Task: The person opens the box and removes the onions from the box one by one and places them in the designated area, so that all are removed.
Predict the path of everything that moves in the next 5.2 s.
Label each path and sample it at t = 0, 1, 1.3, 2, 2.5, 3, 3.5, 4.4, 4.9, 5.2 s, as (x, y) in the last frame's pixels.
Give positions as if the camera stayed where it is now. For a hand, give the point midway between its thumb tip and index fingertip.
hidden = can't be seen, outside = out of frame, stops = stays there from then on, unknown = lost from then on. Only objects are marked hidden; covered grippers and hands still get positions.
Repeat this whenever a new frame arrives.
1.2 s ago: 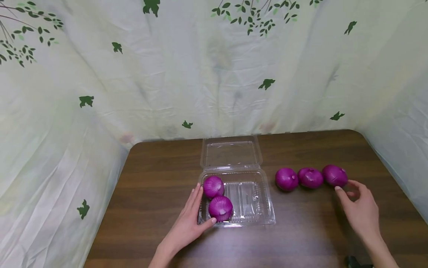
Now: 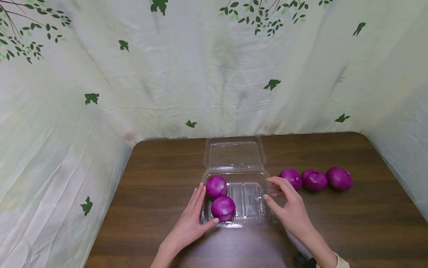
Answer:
purple onion: (223, 208) (223, 208) (224, 208) (224, 208) (223, 209) (224, 208) (227, 201) (236, 198) (247, 198) (251, 199)
right hand: (259, 188) (221, 204) (217, 202) (215, 203) (215, 204) (217, 204) (221, 199) (229, 199) (240, 198) (244, 198)

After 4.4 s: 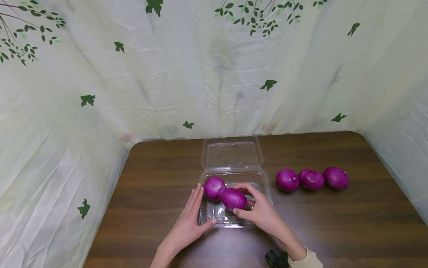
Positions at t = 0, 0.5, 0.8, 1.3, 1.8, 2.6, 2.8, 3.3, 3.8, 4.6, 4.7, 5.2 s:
purple onion: (233, 199) (244, 199) (248, 199) (250, 200) (258, 200) (279, 202) (284, 202) (292, 203) (297, 205) stops
right hand: (227, 200) (237, 198) (242, 198) (244, 199) (252, 199) (274, 203) (278, 202) (284, 202) (287, 204) stops

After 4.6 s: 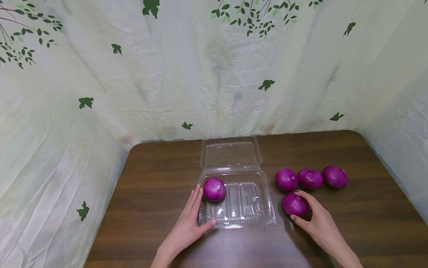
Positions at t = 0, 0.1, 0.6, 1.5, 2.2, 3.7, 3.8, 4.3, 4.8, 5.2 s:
purple onion: (214, 190) (214, 190) (214, 190) (214, 190) (214, 190) (214, 196) (214, 197) (221, 197) (227, 194) (231, 193)
right hand: (287, 204) (288, 203) (288, 202) (282, 197) (241, 199) (205, 194) (205, 196) (211, 198) (218, 193) (222, 193)

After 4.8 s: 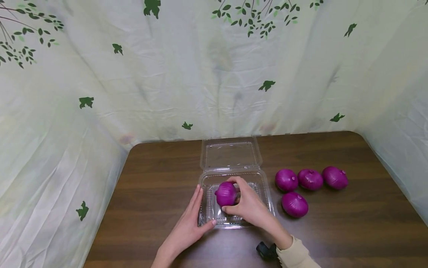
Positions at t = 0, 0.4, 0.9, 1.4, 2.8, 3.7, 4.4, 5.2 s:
purple onion: (227, 194) (232, 193) (241, 193) (256, 194) (300, 193) (325, 197) (323, 203) (321, 203)
right hand: (218, 194) (222, 193) (232, 194) (247, 196) (290, 193) (317, 196) (314, 201) (315, 202)

